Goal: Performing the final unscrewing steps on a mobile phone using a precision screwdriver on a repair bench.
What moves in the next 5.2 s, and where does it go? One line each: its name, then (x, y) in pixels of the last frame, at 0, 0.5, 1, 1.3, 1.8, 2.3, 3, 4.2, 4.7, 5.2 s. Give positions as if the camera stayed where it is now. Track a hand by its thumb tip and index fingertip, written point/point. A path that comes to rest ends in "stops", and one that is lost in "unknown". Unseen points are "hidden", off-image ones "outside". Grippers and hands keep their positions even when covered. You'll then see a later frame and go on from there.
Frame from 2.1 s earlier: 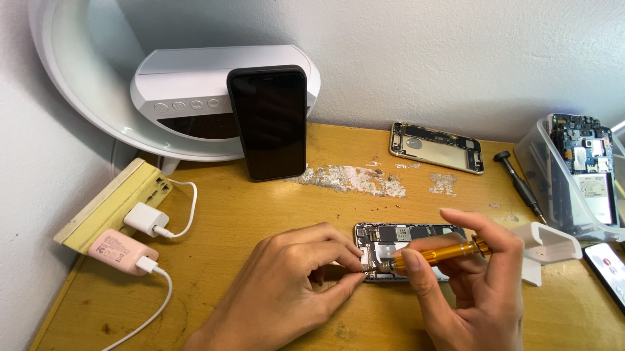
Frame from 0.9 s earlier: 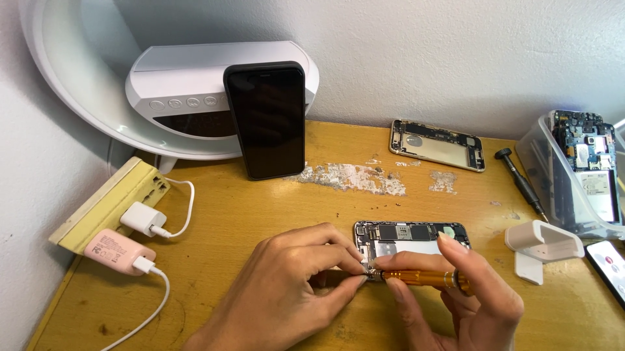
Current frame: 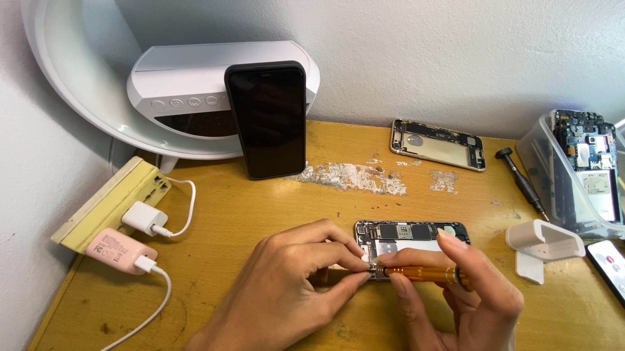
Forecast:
gold precision screwdriver: (424, 274) (418, 267) (410, 266) (406, 262) (395, 261) (393, 260) (387, 262) (400, 262) (393, 266) (397, 259)
left hand: (364, 275)/(365, 270) (355, 266)/(354, 263) stops
right hand: (395, 278)/(451, 240) (395, 272)/(440, 235) (388, 267)/(430, 223) (394, 272)/(435, 220) (375, 269)/(409, 235) (374, 271)/(405, 236) (390, 272)/(398, 252) (380, 270)/(425, 236) (368, 276)/(413, 249) (375, 274)/(425, 246)

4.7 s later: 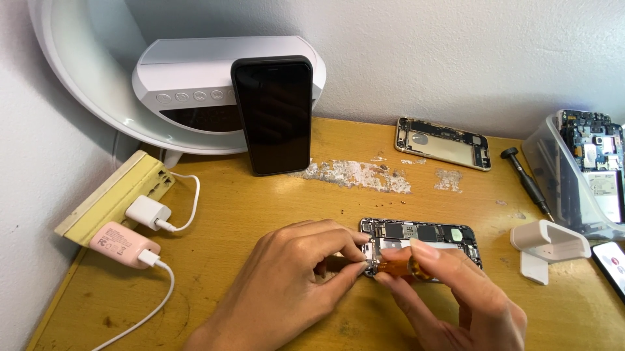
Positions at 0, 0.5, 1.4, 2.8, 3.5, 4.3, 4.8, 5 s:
gold precision screwdriver: (400, 263) (404, 257) (397, 259) (430, 257) (439, 269) stops
right hand: (374, 274)/(421, 247) (381, 272)/(433, 244) (394, 265)/(418, 238) (396, 268)/(467, 229) (405, 271)/(469, 235) stops

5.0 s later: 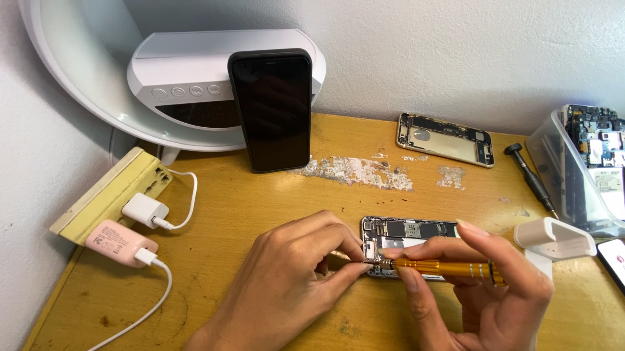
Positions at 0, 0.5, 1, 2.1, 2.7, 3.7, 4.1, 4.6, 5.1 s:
gold precision screwdriver: (439, 268) (445, 266) (436, 254) (431, 250) (406, 245) (405, 250) (414, 247) (441, 274) (438, 274)
right hand: (404, 266)/(470, 234) (411, 262)/(488, 233) (402, 252)/(459, 215) (398, 257)/(449, 213) (396, 259)/(432, 215) (393, 258)/(426, 229) (395, 264)/(444, 219) (402, 275)/(476, 243) (401, 274)/(469, 248)

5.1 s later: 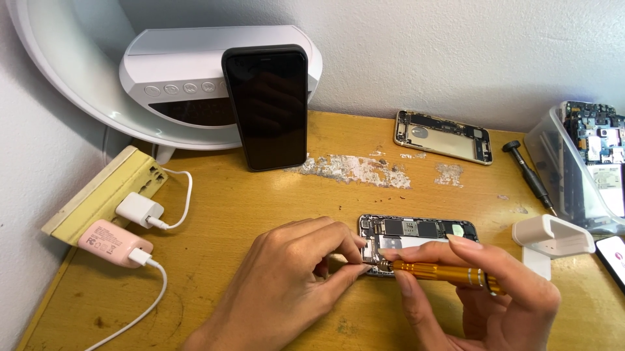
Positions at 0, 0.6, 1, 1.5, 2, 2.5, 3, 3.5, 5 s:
gold precision screwdriver: (436, 273) (435, 274) (432, 275) (436, 277) (436, 275) (434, 274) (434, 275) (435, 275) (430, 258)
right hand: (399, 272)/(467, 246) (397, 272)/(462, 252) (393, 274)/(458, 251) (393, 277)/(453, 247) (398, 274)/(462, 250) (394, 273)/(459, 251) (394, 274)/(459, 251) (395, 276)/(461, 251) (394, 250)/(443, 218)

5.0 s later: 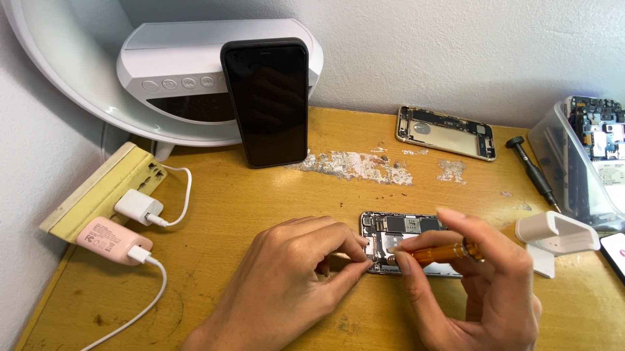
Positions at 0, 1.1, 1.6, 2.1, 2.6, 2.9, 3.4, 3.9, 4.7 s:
gold precision screwdriver: (433, 254) (409, 253) (412, 251) (417, 248) (409, 247) (408, 252) (442, 254) (438, 258) (447, 249)
left hand: (365, 263)/(355, 262) (364, 265)/(359, 262) (368, 267)/(363, 257) (369, 265)/(363, 258) (368, 266)/(363, 263) (372, 268)/(368, 261) (373, 268)/(367, 263) (380, 273)/(375, 265) (381, 270)/(372, 264)
right hand: (396, 247)/(447, 214) (383, 273)/(417, 221) (403, 266)/(442, 231) (398, 260)/(449, 225) (386, 263)/(435, 227) (386, 269)/(440, 224) (398, 259)/(491, 223) (387, 263)/(478, 230) (399, 254)/(486, 215)

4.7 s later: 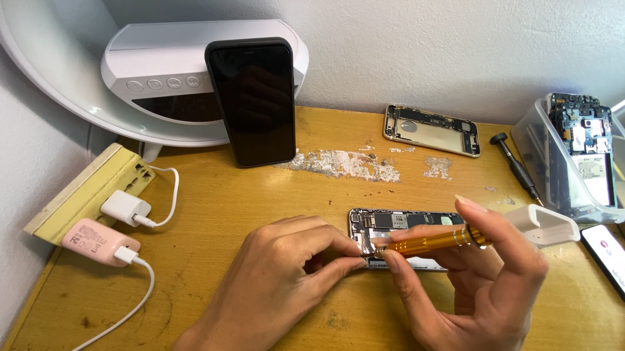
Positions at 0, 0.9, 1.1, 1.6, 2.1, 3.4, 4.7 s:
gold precision screwdriver: (430, 242) (435, 236) (443, 224) (439, 215) (437, 218) (425, 239) (421, 234)
left hand: (367, 264)/(358, 259) (357, 257)/(352, 252) (353, 245)/(348, 243) (352, 244)/(349, 243) (355, 246)/(350, 249) (357, 259)/(358, 251) (351, 248)/(348, 248)
right hand: (384, 248)/(465, 208) (389, 243)/(471, 200) (403, 237)/(483, 187) (403, 230)/(465, 174) (400, 234)/(461, 177) (387, 249)/(453, 204) (383, 248)/(448, 189)

